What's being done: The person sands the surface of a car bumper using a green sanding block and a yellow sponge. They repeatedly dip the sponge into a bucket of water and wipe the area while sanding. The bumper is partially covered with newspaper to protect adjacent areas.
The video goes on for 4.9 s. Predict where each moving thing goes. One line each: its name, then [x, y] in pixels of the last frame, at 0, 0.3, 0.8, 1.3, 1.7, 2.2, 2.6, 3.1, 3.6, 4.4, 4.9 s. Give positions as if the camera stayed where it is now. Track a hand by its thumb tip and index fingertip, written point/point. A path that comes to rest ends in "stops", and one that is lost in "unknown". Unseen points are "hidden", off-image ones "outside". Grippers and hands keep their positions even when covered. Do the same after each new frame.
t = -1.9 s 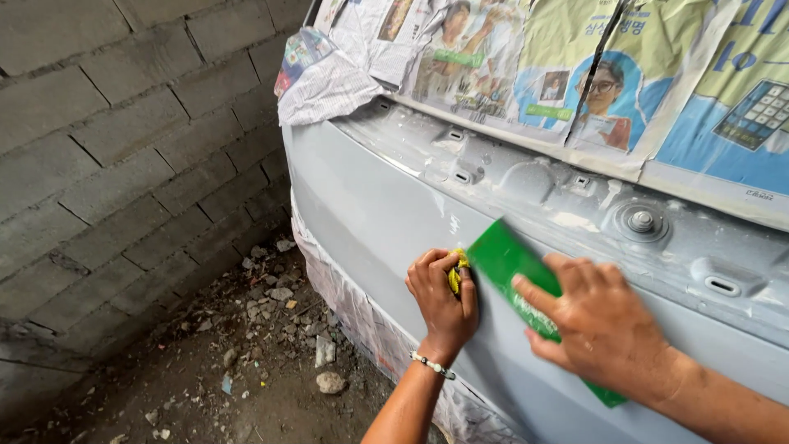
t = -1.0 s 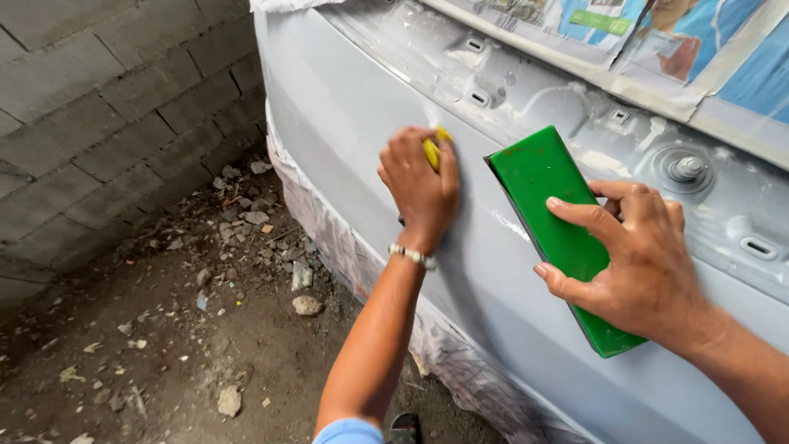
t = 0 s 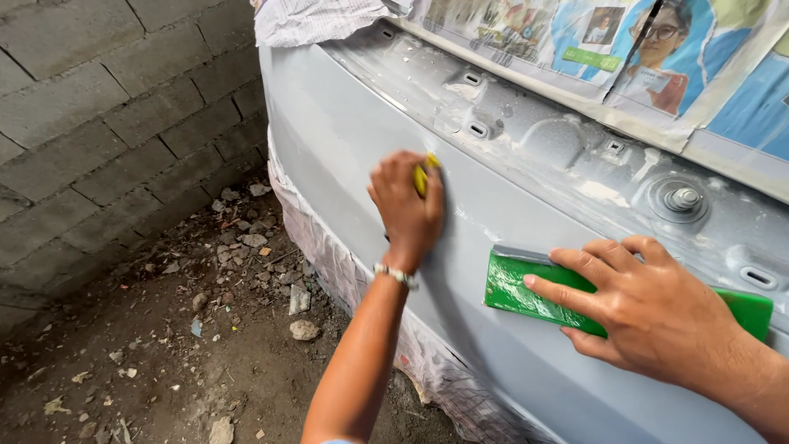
green sanding block: [623, 300] [618, 287] [616, 282] [652, 354] [687, 369] [656, 380] [585, 320] [500, 269] [435, 215] [380, 204] [455, 251]
yellow and grey sponge cloth: [423, 176] [444, 206] [440, 179] [513, 256] [559, 258] [493, 193] [550, 271] [394, 131] [357, 180] [359, 223] [372, 186]
left hand: [444, 180]/[436, 168] [459, 203]/[448, 183] [458, 185]/[445, 173] [512, 239]/[495, 218] [561, 244]/[548, 222] [523, 199]/[517, 186] [577, 294]/[564, 230] [412, 147]/[405, 129] [364, 176]/[356, 158] [357, 212]/[361, 212] [384, 176]/[378, 170]
right hand: [573, 332]/[530, 276] [563, 303]/[546, 247] [559, 284]/[558, 232] [603, 345]/[636, 293] [617, 350]/[683, 294] [588, 364]/[649, 308] [567, 304]/[614, 255] [463, 265]/[495, 204] [412, 213]/[422, 155] [364, 206]/[344, 156] [439, 245]/[460, 190]

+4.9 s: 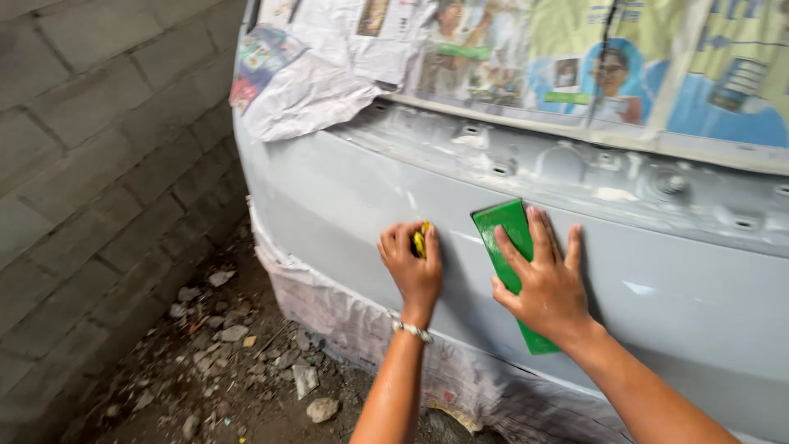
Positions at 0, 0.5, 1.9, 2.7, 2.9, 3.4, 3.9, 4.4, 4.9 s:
green sanding block: [520, 276] [758, 319] [564, 303] [520, 310] [696, 345] [777, 344] [766, 334] outside outside
yellow and grey sponge cloth: [420, 241] [493, 240] [452, 241] [414, 239] [446, 242] [653, 285] [709, 295] [712, 297] [685, 301]
left hand: [431, 229]/[421, 225] [547, 203]/[530, 206] [477, 242]/[481, 230] [421, 233]/[421, 215] [453, 232]/[452, 210] [663, 269]/[677, 240] [727, 289]/[742, 267] [727, 296]/[733, 271] [705, 312]/[721, 276]
right hand: [500, 275]/[509, 224] [708, 305]/outside [521, 295]/[571, 257] [495, 305]/[527, 267] [649, 307]/[739, 295] [727, 322]/outside [732, 320]/outside outside outside

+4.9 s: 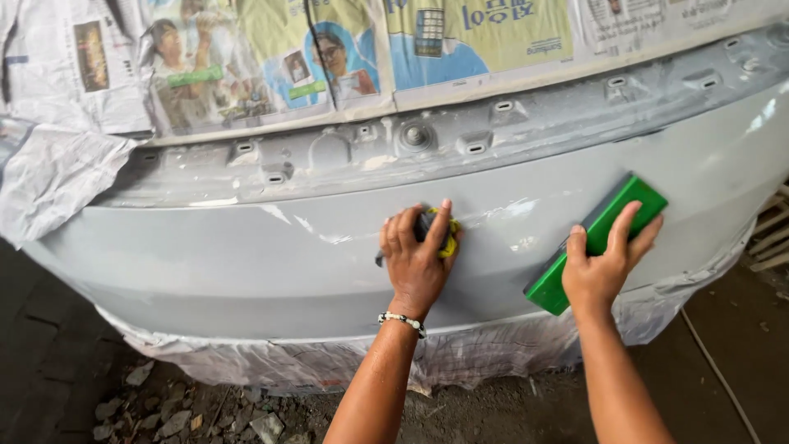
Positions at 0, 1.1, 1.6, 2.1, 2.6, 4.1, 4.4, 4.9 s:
green sanding block: [595, 243] [442, 277] [436, 244] [353, 290] [346, 288] [507, 249] [543, 241] [776, 158]
yellow and grey sponge cloth: [438, 232] [419, 302] [467, 272] [459, 166] [462, 209] [544, 156] [590, 168] outside
left hand: [459, 233]/[446, 202] [424, 277]/[424, 278] [413, 254]/[422, 257] [333, 284]/[313, 277] [347, 279]/[303, 274] [504, 227]/[462, 243] [544, 213]/[501, 227] [772, 154]/[767, 138]
right hand: [568, 232]/[630, 203] [418, 340]/[423, 277] [492, 263]/[502, 246] [472, 159]/[462, 135] [450, 283]/[413, 252] [520, 222]/[530, 206] [583, 199]/[596, 187] outside

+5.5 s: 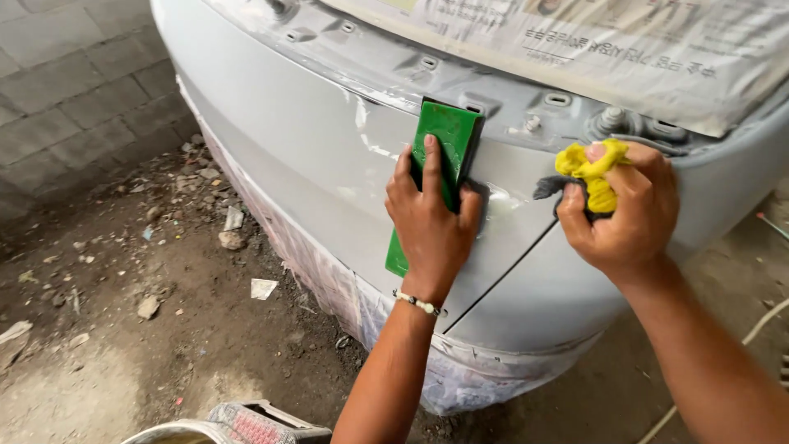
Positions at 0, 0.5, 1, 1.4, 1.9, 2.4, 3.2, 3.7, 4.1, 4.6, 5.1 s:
green sanding block: [433, 187] [513, 246] [462, 194] [475, 209] [470, 198] [495, 225] [448, 197] [494, 237] [472, 176] [428, 211] [421, 233]
yellow and grey sponge cloth: [589, 176] [637, 184] [646, 175] [658, 181] [595, 188] [582, 196] [575, 192] [572, 217] [570, 197] stops
left hand: [475, 199]/[439, 147] [541, 250]/[524, 190] [504, 211]/[477, 159] [510, 198]/[473, 156] [521, 198]/[485, 155] [515, 212]/[478, 173] [496, 201]/[459, 168] [506, 216]/[473, 176] [494, 165]/[461, 125] [465, 200]/[429, 166] [442, 226]/[400, 204]
right hand: [575, 181]/[600, 159] [604, 196]/[659, 169] [619, 195]/[673, 163] [630, 196]/[680, 167] [583, 194]/[607, 179] [572, 199]/[590, 193] [591, 207]/[578, 194] [569, 204]/[570, 191] [570, 196]/[570, 183] [573, 191]/[574, 179] [572, 198]/[571, 193]

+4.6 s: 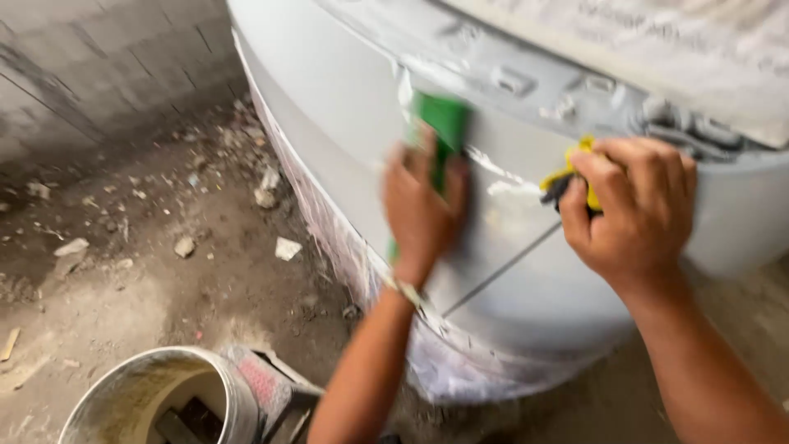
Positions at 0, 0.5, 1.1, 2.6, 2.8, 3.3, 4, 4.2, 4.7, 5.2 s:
green sanding block: [429, 176] [420, 200] [438, 262] [439, 295] [470, 328] [439, 302] [407, 268] [415, 286] [389, 261] [420, 305]
yellow and grey sponge cloth: [577, 179] [580, 180] [582, 184] [578, 217] [588, 229] [588, 217] [468, 220] [431, 224] [418, 221] [421, 224]
left hand: [470, 170]/[435, 128] [442, 194]/[403, 167] [421, 226]/[383, 226] [435, 273]/[399, 271] [459, 293]/[411, 283] [429, 284]/[391, 276] [402, 257]/[369, 249] [402, 258]/[367, 249] [390, 251]/[355, 243] [410, 273]/[370, 258]
right hand: [581, 167]/[582, 152] [580, 176]/[578, 169] [587, 180]/[581, 175] [574, 222]/[572, 219] [580, 227]/[580, 221] [577, 221]/[579, 211] [472, 231]/[460, 220] [422, 245]/[424, 230] [413, 243]/[414, 229] [413, 241]/[415, 229]

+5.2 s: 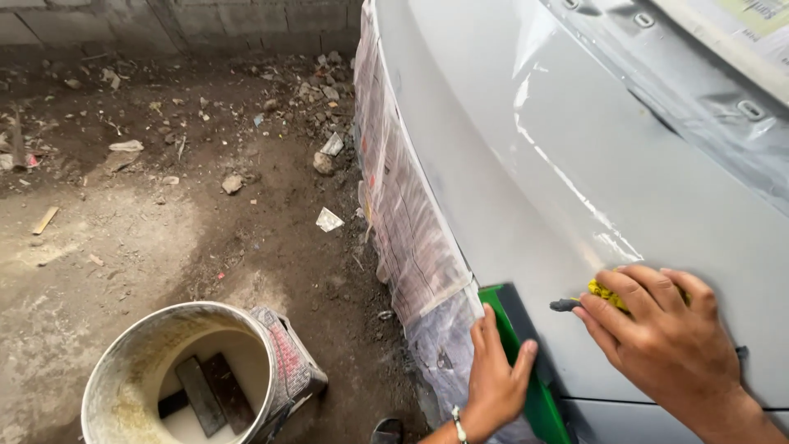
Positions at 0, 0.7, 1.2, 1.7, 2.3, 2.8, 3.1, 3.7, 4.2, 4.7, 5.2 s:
green sanding block: [528, 364] [551, 404] [564, 416] outside outside outside outside [627, 367] [649, 368] [572, 368] [516, 417]
yellow and grey sponge cloth: [602, 292] [601, 301] [655, 345] [746, 380] [749, 382] [757, 389] [745, 380] [748, 375] [750, 382] [694, 270] [629, 314]
left hand: [526, 325]/[475, 290] [551, 375]/[496, 331] [579, 405]/[514, 360] outside/[543, 398] [613, 442]/[538, 388] outside/[560, 379] [660, 430]/[570, 356] [657, 349]/[570, 284] [691, 344]/[626, 257] [578, 344]/[524, 289] [498, 383]/[482, 357]
right hand: [583, 308]/[591, 295] [582, 319]/[590, 310] [636, 369]/[643, 356] [716, 395]/[724, 383] [719, 398]/[730, 392] [720, 398]/[731, 392] [713, 392]/[725, 383] [719, 385]/[726, 369] [725, 379]/[724, 372] [642, 285]/[673, 276] [542, 327]/[551, 324]

